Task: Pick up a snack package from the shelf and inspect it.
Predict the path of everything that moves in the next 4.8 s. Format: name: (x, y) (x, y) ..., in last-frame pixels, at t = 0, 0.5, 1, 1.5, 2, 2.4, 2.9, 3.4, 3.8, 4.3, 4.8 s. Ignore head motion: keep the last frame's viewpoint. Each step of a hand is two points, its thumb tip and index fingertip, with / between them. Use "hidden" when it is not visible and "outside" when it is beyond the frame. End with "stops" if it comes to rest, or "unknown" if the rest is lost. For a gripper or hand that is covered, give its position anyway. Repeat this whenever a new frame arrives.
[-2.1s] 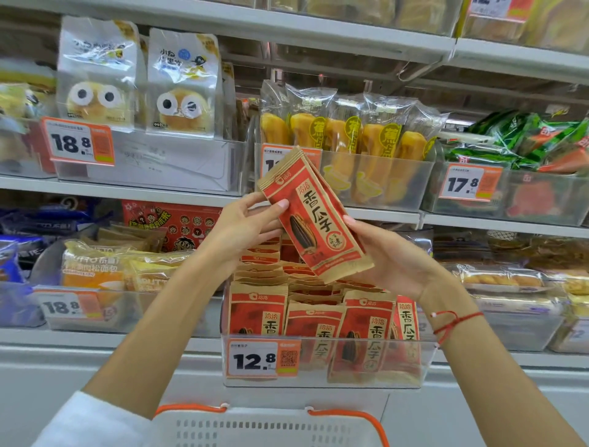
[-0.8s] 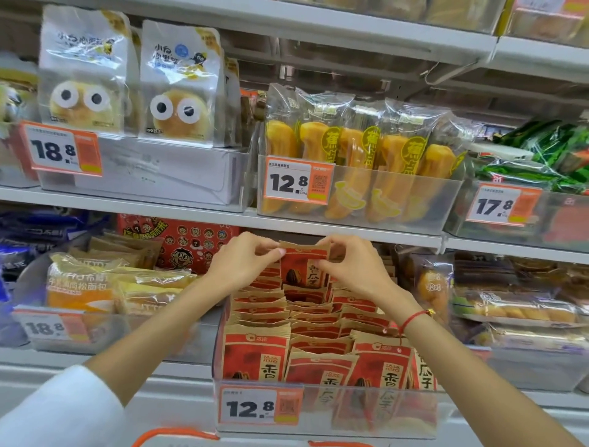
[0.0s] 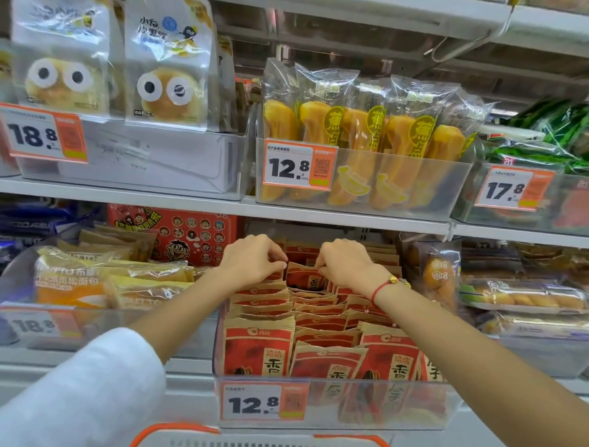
red sunflower seed packet: hidden hidden hidden (307, 261) (316, 246) (320, 241) (325, 229) (338, 265) (336, 262) (310, 226) (302, 230)
left hand: (288, 259)/(290, 256) (274, 248)/(278, 241) (284, 254)/(287, 248) (291, 244)/(296, 243) (295, 235)/(287, 195) (305, 253)/(304, 231) (312, 241)/(311, 224) (324, 261)/(319, 247) (321, 256)/(319, 244) (292, 228)/(289, 216) (318, 224)/(290, 210)
right hand: (316, 261)/(316, 259) (306, 254)/(310, 255) (312, 278)/(306, 261) (317, 265)/(324, 263) (327, 245)/(325, 234) (331, 243)/(329, 233) (324, 251)/(340, 215) (362, 228)/(348, 234) (363, 228)/(347, 235) (336, 259)/(337, 234) (312, 265)/(321, 240)

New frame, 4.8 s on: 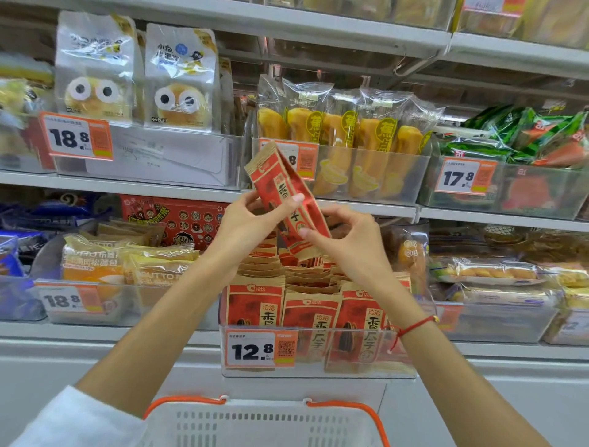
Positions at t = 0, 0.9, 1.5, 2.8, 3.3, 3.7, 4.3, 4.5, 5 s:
red sunflower seed packet: (289, 203) (306, 202) (326, 224) (318, 197) (315, 209) (308, 202) (289, 217) (283, 222) (295, 238)
left hand: (300, 195)/(279, 189) (292, 202)/(286, 189) (304, 214)/(307, 193) (289, 188)/(292, 181) (287, 197)/(281, 184) (286, 196)/(279, 191) (271, 217)/(268, 213) (266, 218)/(263, 216) (287, 229)/(283, 228)
right hand: (297, 229)/(305, 212) (289, 243)/(333, 198) (348, 189)/(354, 176) (317, 210)/(327, 199) (339, 210)/(310, 221) (333, 196)/(326, 194) (304, 224)/(306, 212) (295, 230)/(298, 221) (311, 227)/(307, 224)

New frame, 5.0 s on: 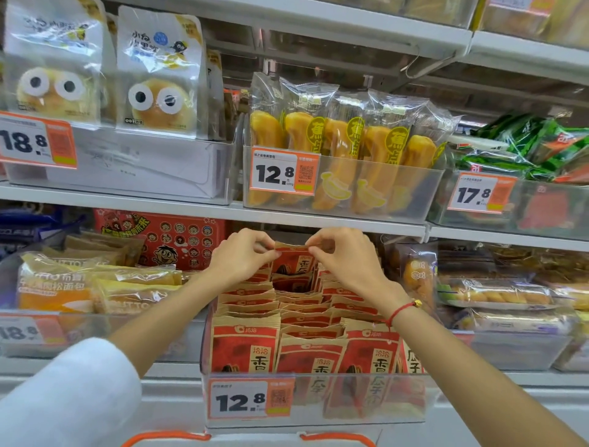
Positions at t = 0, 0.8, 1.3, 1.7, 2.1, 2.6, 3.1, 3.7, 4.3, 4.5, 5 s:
red sunflower seed packet: (366, 365) (366, 365) (366, 365) (366, 365) (366, 365) (366, 365) (359, 358) (369, 321) (338, 323) (325, 332) (337, 366)
clear plastic bin of seed packets: (318, 373) (318, 373) (322, 370) (330, 389) stops
left hand: (282, 249)/(279, 246) (281, 256)/(285, 256) (275, 256)/(287, 249) (331, 316)/(331, 302) (319, 328)/(343, 309) (314, 321)/(319, 285) (335, 331)/(343, 297) (354, 313)/(348, 301) (320, 320)/(319, 300) (305, 343)/(302, 316) (316, 375)/(315, 349)
right hand: (310, 248)/(305, 244) (299, 265)/(296, 260) (316, 272)/(309, 265) (359, 291)/(345, 288) (365, 326)/(359, 305) (369, 338)/(363, 322) (360, 330)/(382, 304) (388, 305)/(414, 284) (351, 337)/(348, 311) (341, 345)/(338, 327) (358, 326)/(354, 320)

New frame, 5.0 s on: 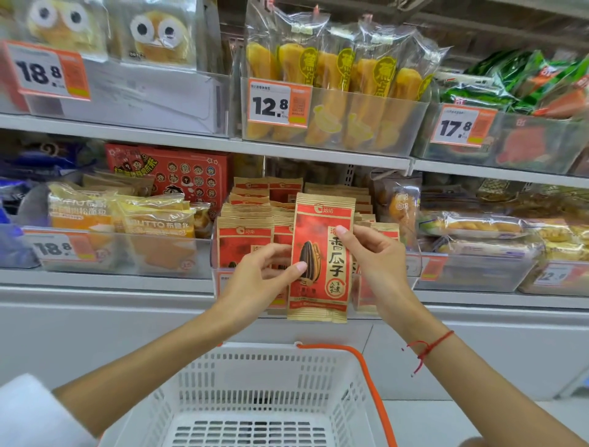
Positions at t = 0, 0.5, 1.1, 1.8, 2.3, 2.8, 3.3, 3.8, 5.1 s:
red sunflower seed packet: (321, 258) (300, 227) (288, 211) (299, 207) (320, 243) (315, 242) (304, 222) (314, 230) (351, 251)
left hand: (303, 263)/(304, 247) (286, 235)/(281, 220) (310, 223)/(268, 187) (306, 225)/(295, 212) (303, 241)/(300, 219) (291, 235)/(295, 219) (296, 224)/(289, 211) (298, 222)/(290, 196) (333, 212)/(333, 200)
right hand: (339, 227)/(336, 222) (318, 241)/(319, 219) (290, 261)/(310, 228) (282, 262)/(327, 199) (345, 213)/(349, 200) (339, 220)/(345, 202) (289, 261)/(326, 199) (338, 242)/(306, 230) (367, 228)/(370, 223)

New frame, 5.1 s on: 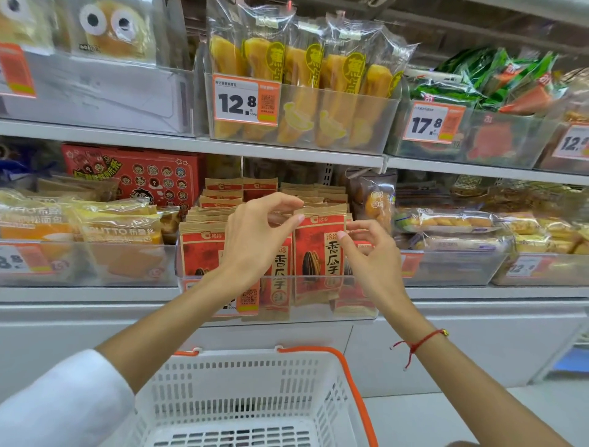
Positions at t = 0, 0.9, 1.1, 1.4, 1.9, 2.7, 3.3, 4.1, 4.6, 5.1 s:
red sunflower seed packet: (319, 255) (316, 264) (313, 281) stops
red sunflower seed packet: hidden hidden (308, 241) (315, 239) (323, 201) (292, 153) (271, 212) (295, 232) (259, 196) (252, 188)
left hand: (304, 213)/(304, 201) (284, 226)/(297, 203) (280, 220)/(294, 202) (293, 219)/(299, 198) (308, 206)/(301, 184) (265, 150)/(265, 136) (247, 207)/(250, 191) (269, 237)/(275, 224) (237, 206)/(234, 197) (264, 195)/(241, 185)
right hand: (341, 228)/(344, 223) (312, 220)/(311, 223) (322, 238)/(315, 236) (311, 225)/(314, 225) (322, 167)/(321, 166) (329, 148)/(320, 146) (280, 209)/(289, 197) (323, 194)/(323, 190) (283, 218)/(292, 195) (271, 223)/(280, 196)

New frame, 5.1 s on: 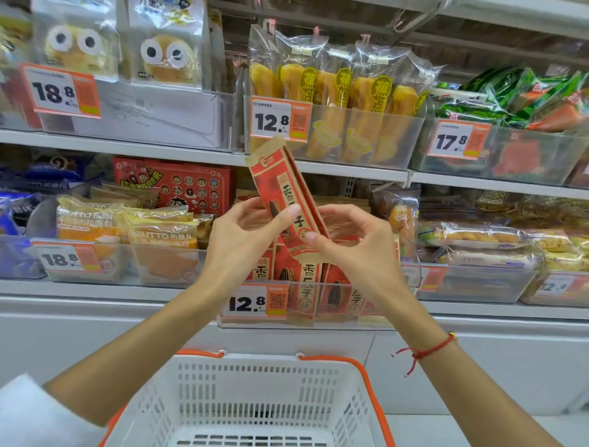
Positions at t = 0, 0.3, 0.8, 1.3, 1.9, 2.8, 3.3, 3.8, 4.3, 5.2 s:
red sunflower seed packet: (289, 200) (285, 218) (295, 203) (324, 244) (310, 228) (309, 216) (315, 181) (346, 192) (357, 219) (349, 227)
left hand: (302, 206)/(279, 197) (307, 210)/(294, 206) (285, 209)/(278, 195) (308, 237)/(311, 211) (288, 221)/(289, 212) (285, 204)/(286, 188) (297, 188)/(282, 173) (326, 193)/(314, 196) (345, 211)/(333, 208) (339, 203)/(334, 204)
right hand: (304, 231)/(313, 208) (296, 252)/(293, 219) (291, 247)/(325, 197) (346, 207)/(353, 197) (329, 219)/(337, 196) (320, 237)/(302, 233) (356, 194)/(346, 177) (380, 202)/(368, 189) (370, 202)/(366, 199) (363, 207)/(361, 211)

